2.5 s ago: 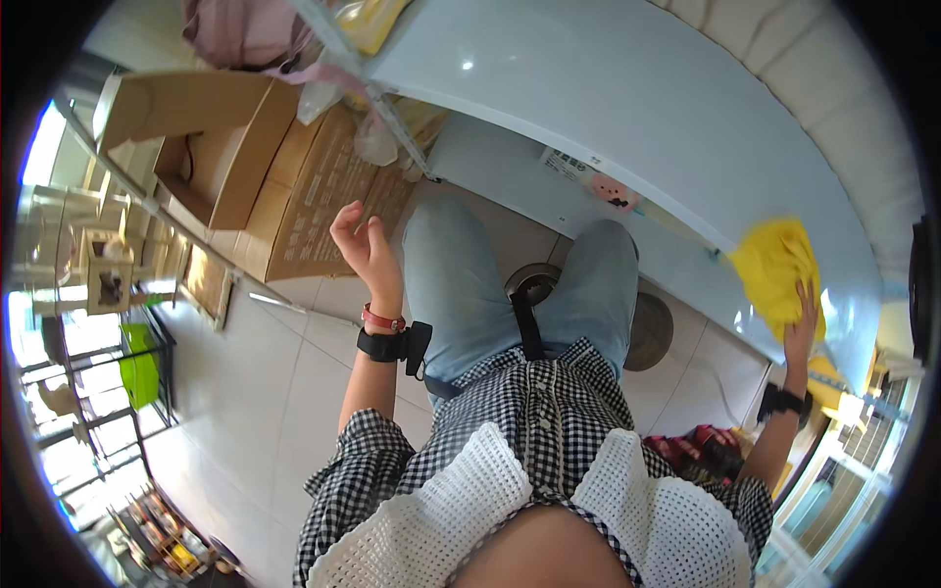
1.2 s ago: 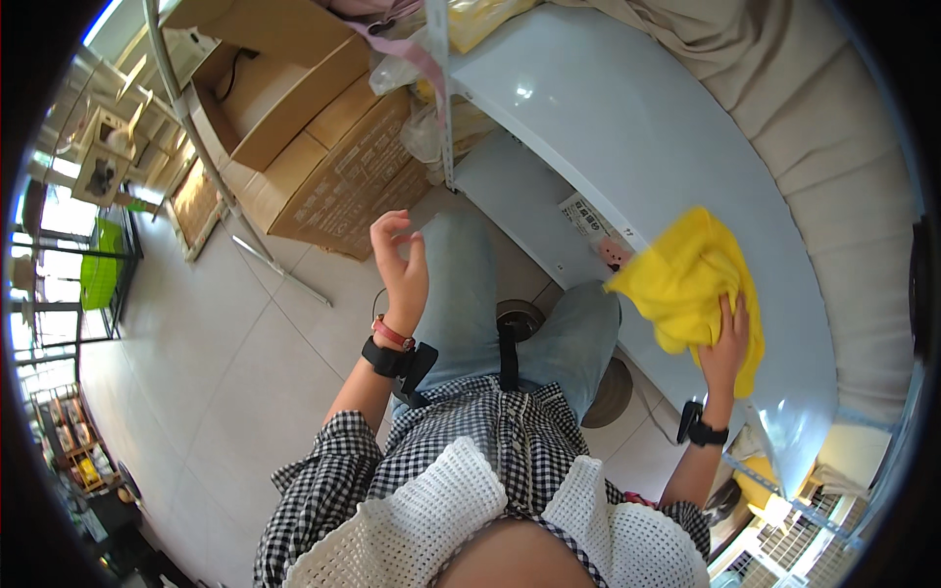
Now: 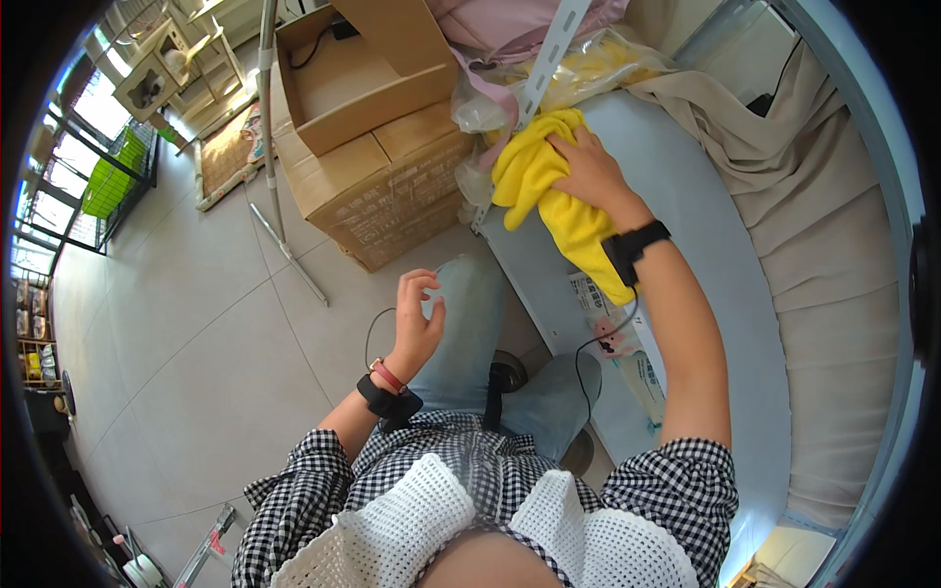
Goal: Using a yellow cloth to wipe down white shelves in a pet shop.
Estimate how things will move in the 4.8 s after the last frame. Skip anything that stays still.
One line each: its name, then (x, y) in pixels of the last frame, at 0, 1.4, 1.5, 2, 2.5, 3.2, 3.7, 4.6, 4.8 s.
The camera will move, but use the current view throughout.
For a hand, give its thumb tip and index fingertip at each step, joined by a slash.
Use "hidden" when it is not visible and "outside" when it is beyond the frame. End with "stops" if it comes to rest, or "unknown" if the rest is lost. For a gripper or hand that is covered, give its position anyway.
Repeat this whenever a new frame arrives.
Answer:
yellow cloth: (556, 188) (612, 169) (608, 167) (632, 183) (637, 206) (614, 178) (742, 469) (658, 144) (658, 144)
left hand: (436, 298)/(433, 283) (421, 304)/(419, 290) (418, 308)/(416, 294) (591, 188)/(590, 137) (602, 120)/(574, 104) (597, 114)/(595, 92) (617, 188)/(617, 168) (602, 193)/(612, 183) (601, 190)/(612, 179)
right hand: (559, 182)/(551, 138) (558, 159)/(554, 122) (557, 159)/(550, 120) (593, 202)/(592, 156) (596, 223)/(596, 174) (575, 178)/(581, 140) (735, 462)/(748, 464) (610, 114)/(614, 97) (613, 109)/(618, 105)

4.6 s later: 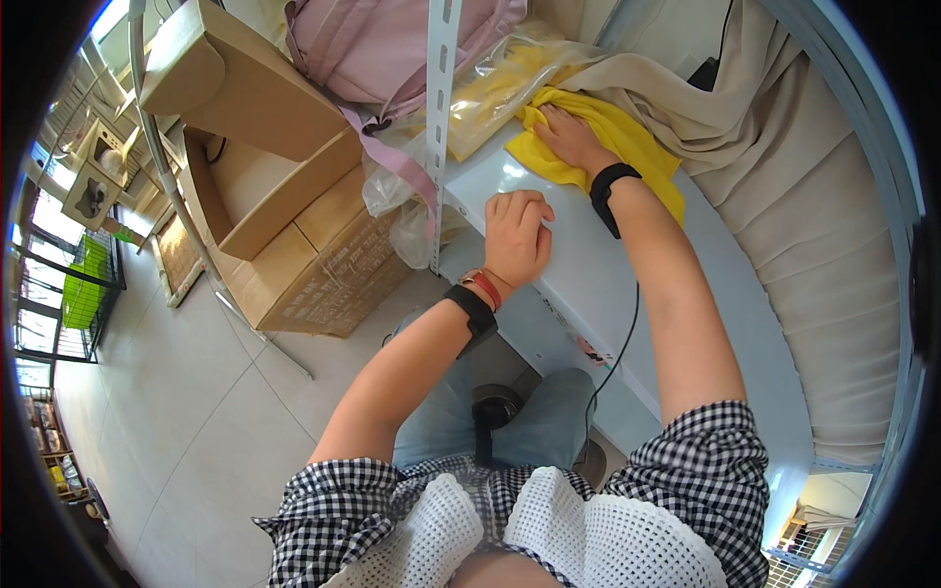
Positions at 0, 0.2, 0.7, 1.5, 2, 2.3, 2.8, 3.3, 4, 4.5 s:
yellow cloth: (595, 144) (596, 144) (644, 184) (737, 319) (701, 302) (626, 182) (777, 417) (695, 410) (547, 257) (745, 510)
left hand: (539, 228)/(546, 216) (537, 224)/(545, 211) (537, 225)/(545, 213) (517, 220)/(527, 206) (517, 219)/(526, 207) (514, 221)/(522, 207) (516, 215)/(524, 205) (494, 221)/(488, 203) (312, 353)/(304, 340) (515, 331)/(515, 317)
right hand: (536, 127)/(539, 105) (538, 121)/(545, 112) (607, 198)/(600, 167) (734, 335)/(743, 318) (678, 318)/(683, 286) (601, 198)/(611, 163) (769, 421)/(782, 415) (666, 436)/(684, 407) (529, 279)/(521, 246) (744, 510)/(752, 511)

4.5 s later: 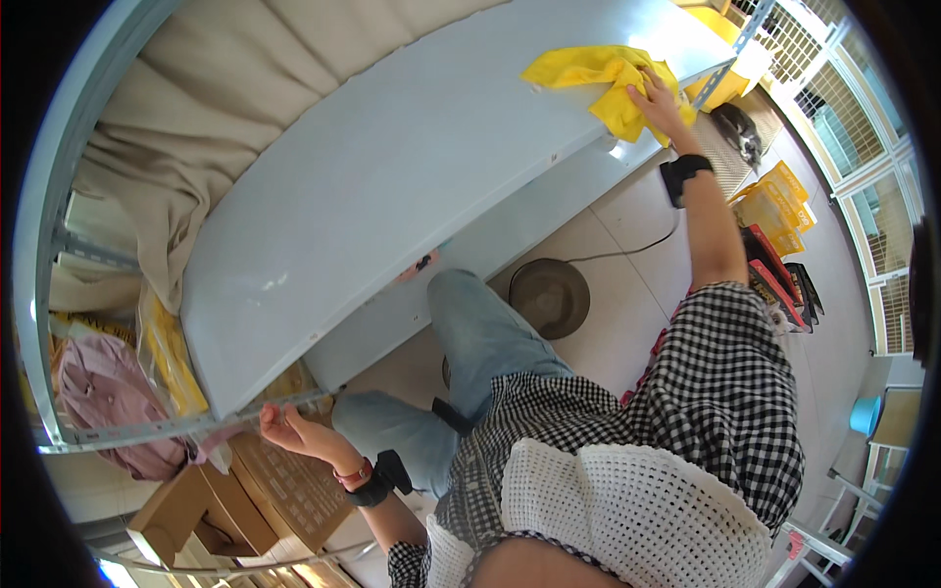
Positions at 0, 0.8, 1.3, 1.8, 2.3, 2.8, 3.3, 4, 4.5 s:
yellow cloth: (626, 85) (661, 67) (653, 67) (663, 75) (706, 67) (696, 61) (621, 72) (487, 132) (429, 165)
left hand: (283, 409)/(273, 408) (309, 298)/(284, 290) (313, 298)/(296, 290) (312, 299)/(295, 290) (301, 319)/(289, 304) (298, 299)/(286, 282) (313, 272)/(297, 258) (348, 241)/(325, 234) (460, 283)/(454, 267)
right hand: (622, 89)/(632, 74) (660, 67)/(672, 58) (647, 81)/(656, 64) (654, 69)/(675, 59) (701, 57)/(727, 64) (694, 53)/(704, 49) (611, 65)/(623, 55) (465, 143)/(479, 113) (414, 176)/(407, 157)

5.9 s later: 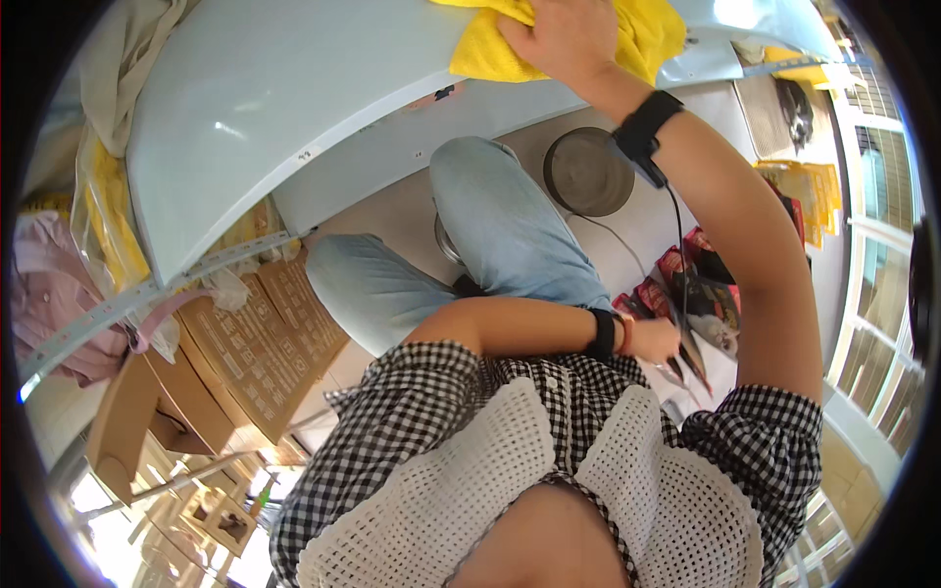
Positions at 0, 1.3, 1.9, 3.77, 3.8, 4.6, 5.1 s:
yellow cloth: (559, 35) outside outside (294, 98) (290, 100) (283, 108) (234, 148)
left hand: (665, 364)/(658, 353) (259, 214)/(232, 210) (296, 175)/(261, 170) (271, 192)/(244, 179) (270, 193)/(243, 179) (269, 209)/(226, 197) (304, 285)/(274, 278)
right hand: (508, 16)/outside (529, 36)/outside (540, 38)/outside (301, 169)/(270, 124) (298, 170)/(264, 125) (294, 165)/(243, 133) (183, 154)/(190, 130)

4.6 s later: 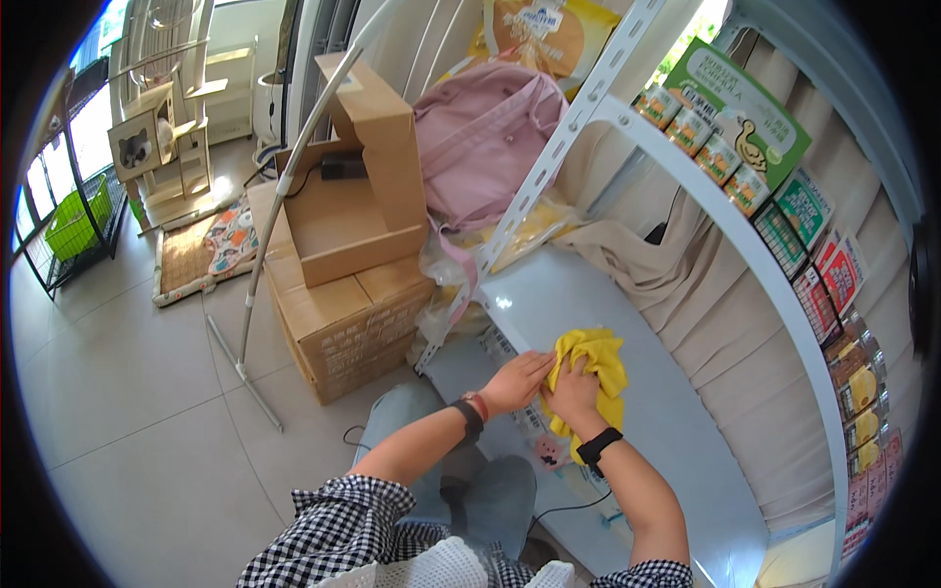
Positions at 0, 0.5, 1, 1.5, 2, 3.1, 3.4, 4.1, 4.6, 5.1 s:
yellow cloth: (587, 379) (587, 367) (557, 150) (525, 201) (493, 249) (673, 490) (695, 534) (695, 533) (602, 402) (608, 411)
left hand: (540, 382)/(555, 356) (477, 402)/(486, 380) (379, 427)/(375, 409) (383, 420)/(380, 404) (396, 425)/(395, 409) (423, 441)/(428, 426) (430, 434)/(434, 427) (430, 439)/(432, 434) (529, 385)/(546, 346) (511, 354)/(539, 333)
right hand: (547, 385)/(570, 353) (592, 336)/(594, 332) (569, 107)/(599, 113) (516, 173)/(546, 179) (479, 243)/(503, 242) (671, 504)/(686, 496) (693, 536)/(706, 536) (690, 534)/(707, 532) (573, 424)/(601, 399) (610, 507)/(647, 458)

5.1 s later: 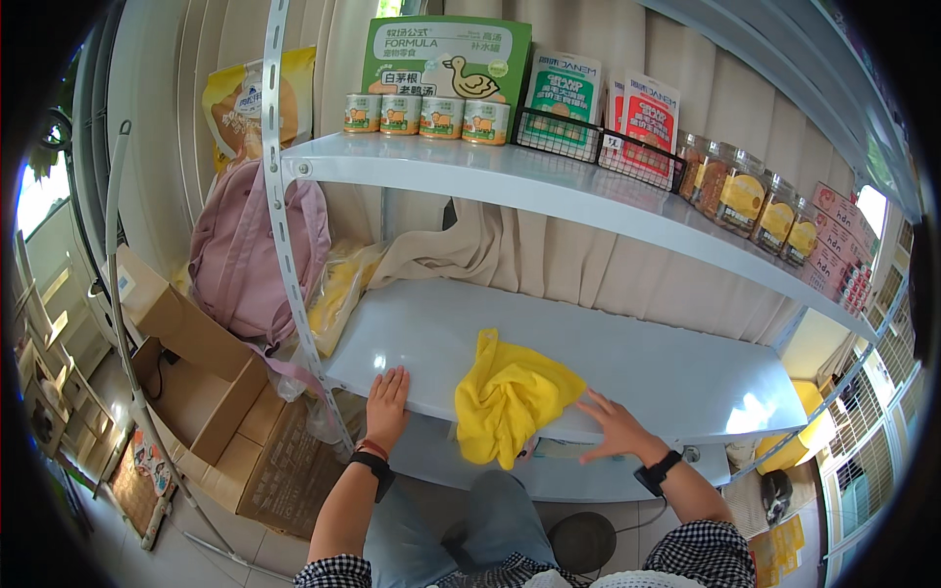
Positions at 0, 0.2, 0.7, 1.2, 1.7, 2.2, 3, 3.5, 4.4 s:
yellow cloth: (509, 397) (509, 397) (509, 397) (509, 397) (509, 397) (515, 416) hidden hidden hidden
left hand: (401, 404)/(406, 373) (400, 398)/(407, 368) (401, 405)/(412, 377) (397, 414)/(408, 384) (397, 435)/(400, 403) outside outside/(472, 587) outside outside
right hand: (583, 461)/(582, 400) (588, 457)/(588, 410) (601, 443)/(594, 413) (598, 452)/(589, 425) (590, 455)/(587, 420) (506, 434)/(496, 416) (697, 541)/(693, 540) (638, 541)/(633, 539) (644, 566)/(638, 562)

